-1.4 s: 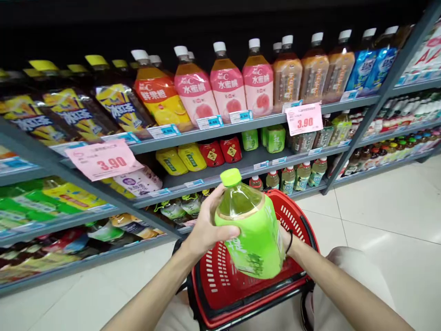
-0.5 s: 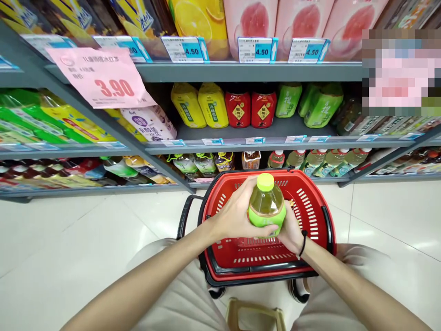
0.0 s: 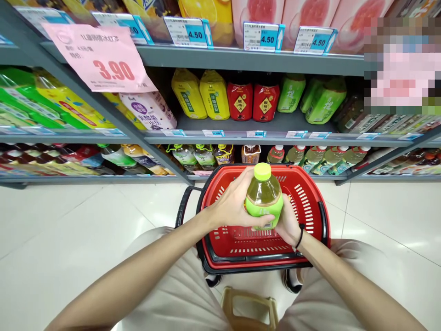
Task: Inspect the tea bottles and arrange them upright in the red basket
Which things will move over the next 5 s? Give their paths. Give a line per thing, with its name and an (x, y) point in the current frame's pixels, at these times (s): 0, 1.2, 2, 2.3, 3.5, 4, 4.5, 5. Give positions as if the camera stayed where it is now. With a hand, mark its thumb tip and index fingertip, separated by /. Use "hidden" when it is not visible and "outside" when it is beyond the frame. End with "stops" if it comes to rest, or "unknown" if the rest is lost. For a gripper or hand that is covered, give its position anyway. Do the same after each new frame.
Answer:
left hand: (273, 220)/(270, 173) (273, 218)/(268, 176) (274, 219)/(267, 179) (273, 219)/(267, 179) stops

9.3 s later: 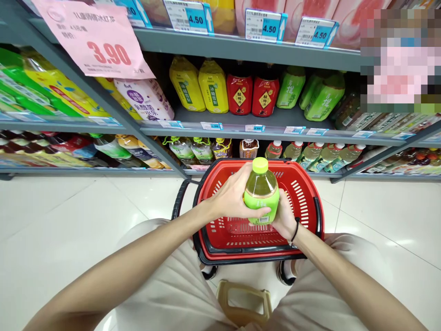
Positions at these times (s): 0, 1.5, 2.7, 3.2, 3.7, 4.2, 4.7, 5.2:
left hand: (269, 211)/(265, 169) (271, 211)/(266, 172) (270, 209)/(263, 174) (270, 210)/(263, 174) (270, 210)/(264, 173) (268, 207)/(262, 175) (269, 208)/(261, 176) (269, 198)/(258, 172)

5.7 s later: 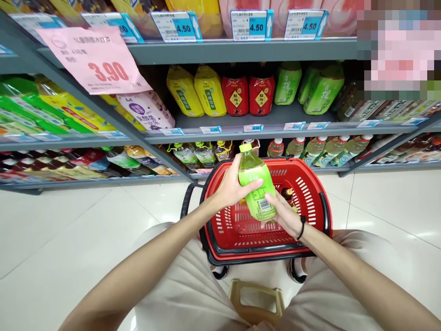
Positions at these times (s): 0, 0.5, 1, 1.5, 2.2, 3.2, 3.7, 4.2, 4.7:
green-label tea bottle with lime cap: (257, 184) (257, 186) (258, 189) (259, 190) (264, 187) (258, 182) (262, 184) (260, 192) (265, 191)
left hand: (265, 184)/(253, 162) (264, 192)/(255, 162) (265, 204)/(257, 162) (264, 207)/(260, 156) (255, 165)/(251, 163) (246, 169)/(246, 146) (221, 159)/(249, 151) (238, 176)/(250, 156) (234, 168)/(247, 153)
right hand: (264, 191)/(258, 190) (256, 206)/(260, 189) (257, 214)/(262, 187) (262, 211)/(255, 192) (286, 180)/(250, 216) (257, 214)/(273, 175) (269, 208)/(288, 173) (268, 229)/(275, 183) (292, 198)/(268, 194)

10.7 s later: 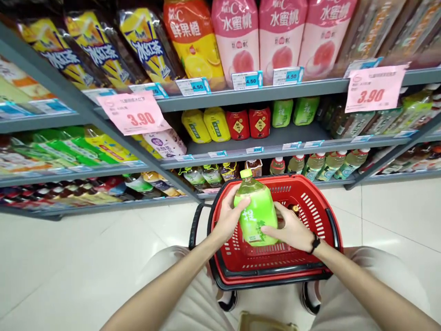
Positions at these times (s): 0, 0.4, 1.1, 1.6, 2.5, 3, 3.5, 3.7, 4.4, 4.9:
green-label tea bottle with lime cap: (256, 210) (261, 207) (272, 225) (269, 212) (282, 246) (283, 247) (280, 233) (272, 222) (258, 224) (262, 222)
left hand: (252, 197)/(248, 184) (259, 205)/(253, 181) (267, 233)/(261, 191) (279, 221)/(267, 183) (278, 263)/(285, 225) (278, 274)/(279, 245) (278, 261)/(279, 222) (274, 235)/(270, 195) (262, 229)/(248, 182) (260, 225)/(262, 185)
right hand: (260, 229)/(262, 210) (266, 229)/(268, 206) (287, 194)/(259, 210) (279, 192)/(261, 203) unknown

